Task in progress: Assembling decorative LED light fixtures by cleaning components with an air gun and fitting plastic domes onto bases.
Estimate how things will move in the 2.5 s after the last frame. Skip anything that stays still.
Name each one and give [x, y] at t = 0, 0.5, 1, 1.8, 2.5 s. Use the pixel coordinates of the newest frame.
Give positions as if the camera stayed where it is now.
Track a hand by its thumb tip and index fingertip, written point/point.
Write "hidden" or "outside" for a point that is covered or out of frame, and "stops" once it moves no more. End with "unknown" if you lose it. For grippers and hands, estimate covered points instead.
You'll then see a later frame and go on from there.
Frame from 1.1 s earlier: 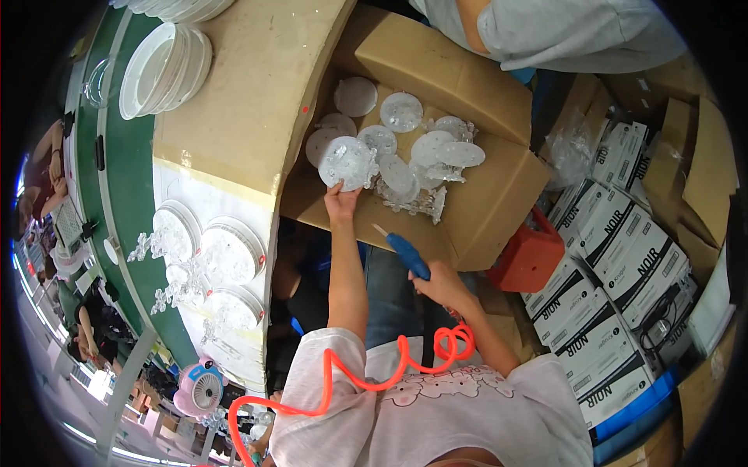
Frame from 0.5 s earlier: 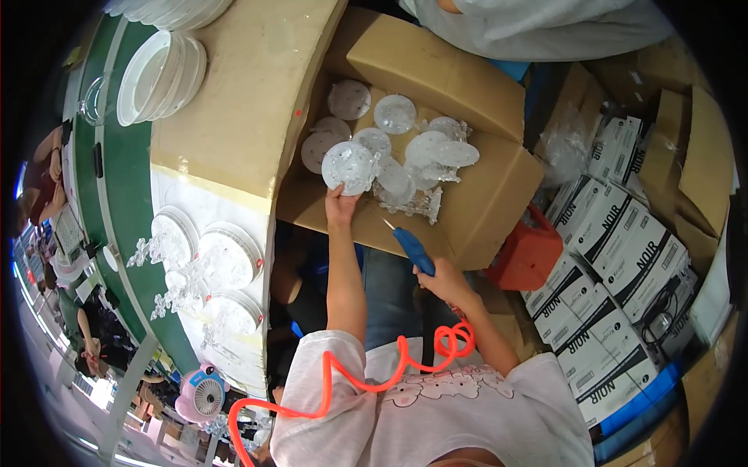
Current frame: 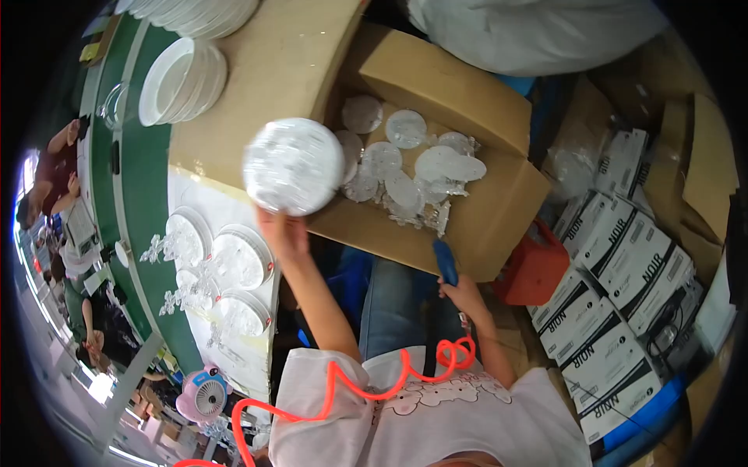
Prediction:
white round light base with crystals: [292, 166] [237, 159] stops
white round light base with crystals: [437, 166] [437, 166] [437, 166] [439, 168] [386, 186]
blue air gun with orange coiled hose: [445, 262] [453, 261] [461, 259] [469, 275] [447, 255]
left hand: [282, 204]/[263, 182] [241, 180]/[221, 190] [355, 184]/[326, 188] [443, 182]/[435, 171] [384, 202]/[371, 183]
right hand: [444, 286]/[442, 284] [450, 284]/[448, 282] [455, 281]/[454, 279] [466, 299]/[463, 293] [441, 281]/[440, 280]

